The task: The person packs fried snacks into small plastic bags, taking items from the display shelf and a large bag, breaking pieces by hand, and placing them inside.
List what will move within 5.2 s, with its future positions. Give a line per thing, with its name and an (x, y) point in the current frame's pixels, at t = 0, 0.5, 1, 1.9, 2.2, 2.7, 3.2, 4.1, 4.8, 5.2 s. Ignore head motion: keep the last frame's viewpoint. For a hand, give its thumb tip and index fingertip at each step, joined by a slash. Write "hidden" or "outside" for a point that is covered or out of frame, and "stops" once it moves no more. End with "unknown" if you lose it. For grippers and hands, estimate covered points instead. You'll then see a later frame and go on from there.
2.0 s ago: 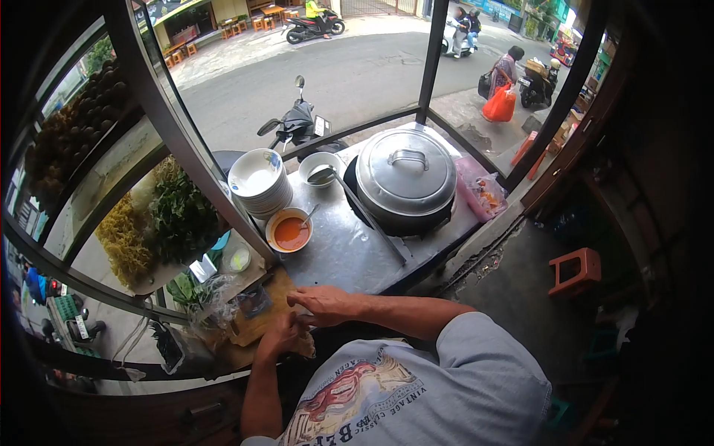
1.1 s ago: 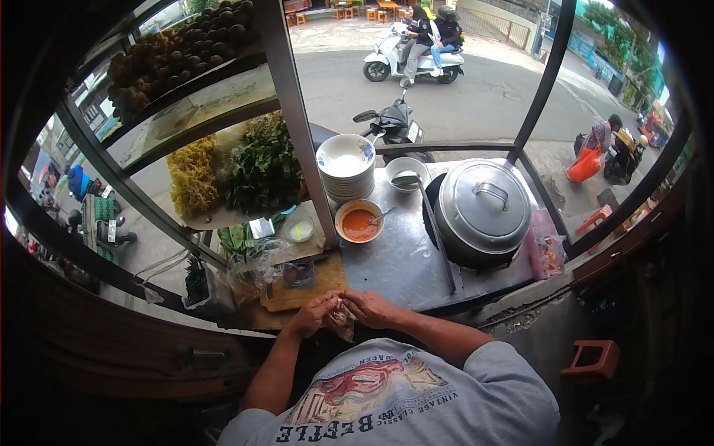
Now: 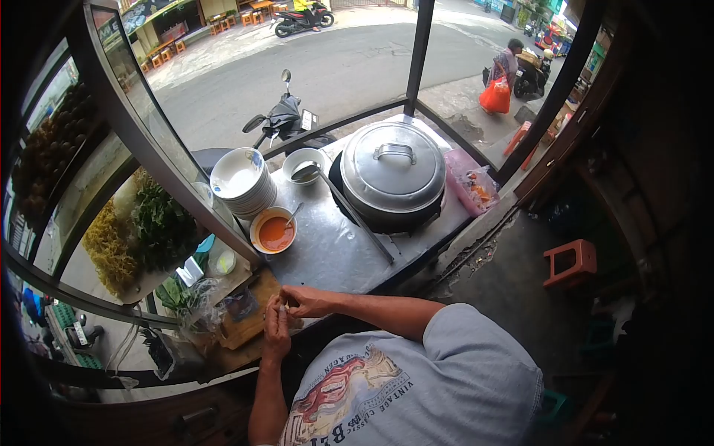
small filled clear snack bag: (292, 319) (291, 317) (290, 319) (283, 310) (284, 311) (288, 312) (286, 312) (306, 302) (298, 261) (298, 261)
left hand: (281, 311)/(284, 303) (283, 311)/(285, 304) (281, 308)/(286, 302) (283, 306)/(282, 303) (285, 305)/(281, 301) (283, 305)/(281, 303) (278, 302)/(285, 297) (289, 292)/(295, 290) (252, 342)/(253, 340) (287, 426)/(289, 424)
right hand: (287, 313)/(284, 300) (286, 315)/(284, 302) (281, 307)/(281, 301) (285, 306)/(288, 299) (285, 304)/(290, 302) (287, 304)/(291, 298) (283, 304)/(285, 297) (289, 284)/(291, 280) (250, 307)/(246, 300) (261, 358)/(258, 357)

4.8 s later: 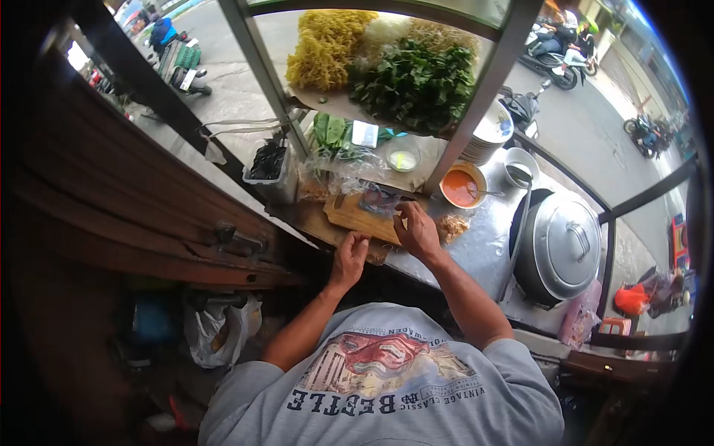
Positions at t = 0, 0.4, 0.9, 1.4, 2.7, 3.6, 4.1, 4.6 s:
small clear plastic bag: hidden hidden hidden hidden hidden (409, 231) (407, 258) (384, 239)
left hand: (365, 241)/(366, 240) (297, 318)/(299, 317) (208, 379)/(208, 379) (224, 376)/(219, 375) (322, 340)/(325, 340) (381, 207)/(379, 217) (406, 240)/(404, 194) (372, 238)/(368, 239)
right hand: (398, 218)/(401, 210) (353, 257)/(351, 253) (357, 300)/(355, 297) (345, 309)/(346, 304) (345, 101)/(353, 97) (447, 233)/(438, 238) (427, 239)/(418, 247) (401, 241)/(400, 251)

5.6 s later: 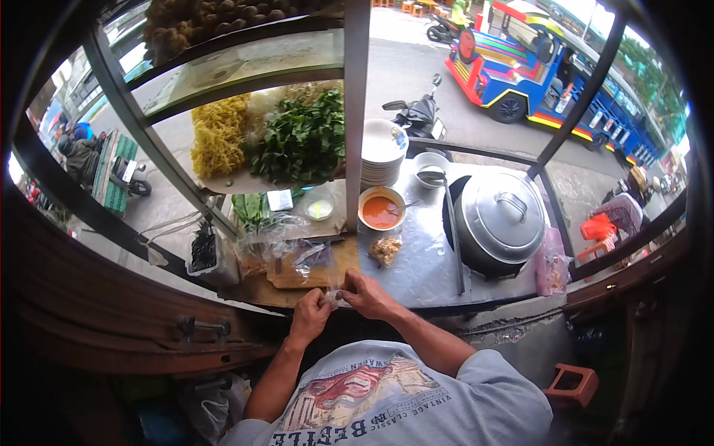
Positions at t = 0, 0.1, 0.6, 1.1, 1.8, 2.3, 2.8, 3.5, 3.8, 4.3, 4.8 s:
small clear plastic bag: (332, 298) (329, 292) (331, 291) (312, 302) (294, 312) (285, 323) (293, 309) (318, 291) (322, 292) (318, 294) (308, 277)
golden fried snack clump: hidden hidden hidden hidden hidden hidden (179, 25) (326, 261) (331, 265) (328, 268) (326, 258)
left hand: (331, 299)/(322, 303) (324, 291)/(319, 294) (325, 292)/(323, 294) (304, 300)/(303, 299) (297, 315)/(295, 313) (287, 323)/(284, 322) (295, 312)/(295, 310) (307, 271)/(317, 269) (315, 268)/(319, 268) (308, 267)/(317, 268) (300, 260)/(303, 263)
right hand: (339, 293)/(349, 289) (336, 298)/(341, 293) (338, 291)/(337, 280) (319, 304)/(315, 292) (134, 60)/(144, 38) (149, 47)/(162, 16) (170, 16)/(180, 5) (319, 269)/(322, 253) (329, 268)/(332, 259) (338, 252)/(334, 259) (353, 238)/(348, 247)

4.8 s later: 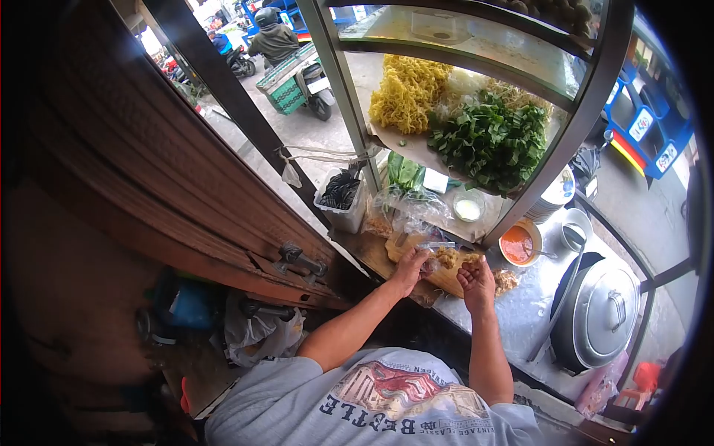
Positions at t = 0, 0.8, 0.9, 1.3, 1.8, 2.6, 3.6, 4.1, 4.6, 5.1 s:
small clear plastic bag: (426, 268) (433, 270) (429, 267) (440, 264) (443, 276) (444, 294) (432, 273) (429, 284) (447, 291) (444, 286)
golden fried snack clump: (450, 259) (472, 261) (477, 257) (490, 254) (490, 254) (490, 254) (490, 254) (475, 259) (458, 264) (456, 265)
left hand: (428, 249)/(429, 252) (436, 259)/(436, 261) (431, 256)/(432, 256) (441, 265)/(445, 255) (448, 277)/(451, 266) (442, 281)/(440, 284) (427, 266)/(427, 266) (425, 274)/(425, 273) (453, 266)/(458, 266) (448, 268)/(449, 258)
right hand: (486, 257)/(476, 262) (478, 251)/(475, 256) (475, 254)/(478, 256) (451, 267)/(453, 265) (451, 276)/(457, 273) (456, 289)/(455, 280) (481, 278)/(484, 275) (492, 259)/(496, 254) (465, 266)/(469, 262) (465, 269)/(465, 269)

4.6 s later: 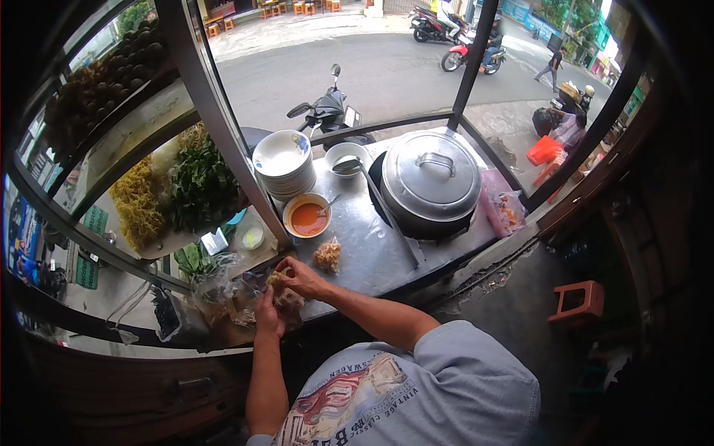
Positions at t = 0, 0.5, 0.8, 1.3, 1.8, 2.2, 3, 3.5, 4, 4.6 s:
golden fried snack clump: (277, 280) (276, 281) (277, 284) (291, 279) (295, 274) (289, 290) (294, 275) (293, 274) (296, 282) (301, 294)
left hand: (270, 286)/(276, 281) (270, 290)/(265, 283) (271, 291)/(267, 284) (262, 294)/(263, 290) (273, 295)/(270, 290) (274, 294)/(271, 290) (278, 295)/(278, 291) (272, 281)/(271, 276) (269, 288)/(271, 288) (279, 288)/(282, 286)
right hand: (275, 277)/(280, 271) (277, 279)/(281, 278) (278, 282)/(282, 280) (289, 280)/(283, 273) (290, 265)/(291, 268) (278, 284)/(283, 285) (301, 262)/(305, 264) (297, 268)/(299, 269) (290, 276)/(291, 277) (285, 288)/(288, 289)

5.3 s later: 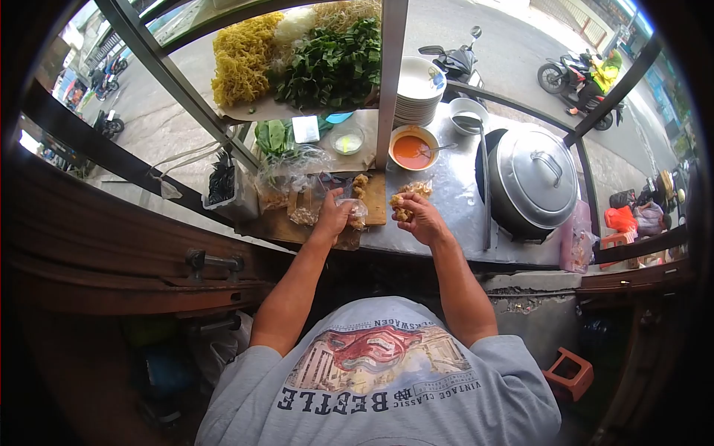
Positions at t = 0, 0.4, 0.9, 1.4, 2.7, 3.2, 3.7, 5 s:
small clear plastic bag: (354, 214) (354, 218) (359, 218) (361, 217) (340, 226) (365, 215) (347, 217) (289, 379)
golden fried snack clump: (400, 212) (370, 210) (368, 205) (366, 210) hidden hidden hidden hidden
large white plastic bag: (221, 346) (221, 346) (221, 346) (221, 346) (221, 346) (221, 346) (221, 346) (175, 415)
left hand: (352, 203)/(348, 196) (353, 202)/(350, 204) (359, 194)/(362, 200) (355, 203)/(360, 198) (330, 201)/(329, 204) (349, 196)/(353, 196) (309, 205)/(319, 198) (281, 378)/(285, 378)
right hand: (400, 201)/(398, 198) (370, 213)/(372, 203) (366, 214)/(369, 192) (367, 209)/(370, 204) (359, 196)/(367, 188) (385, 191)/(374, 200) (370, 212)/(360, 200) (203, 378)/(192, 380)

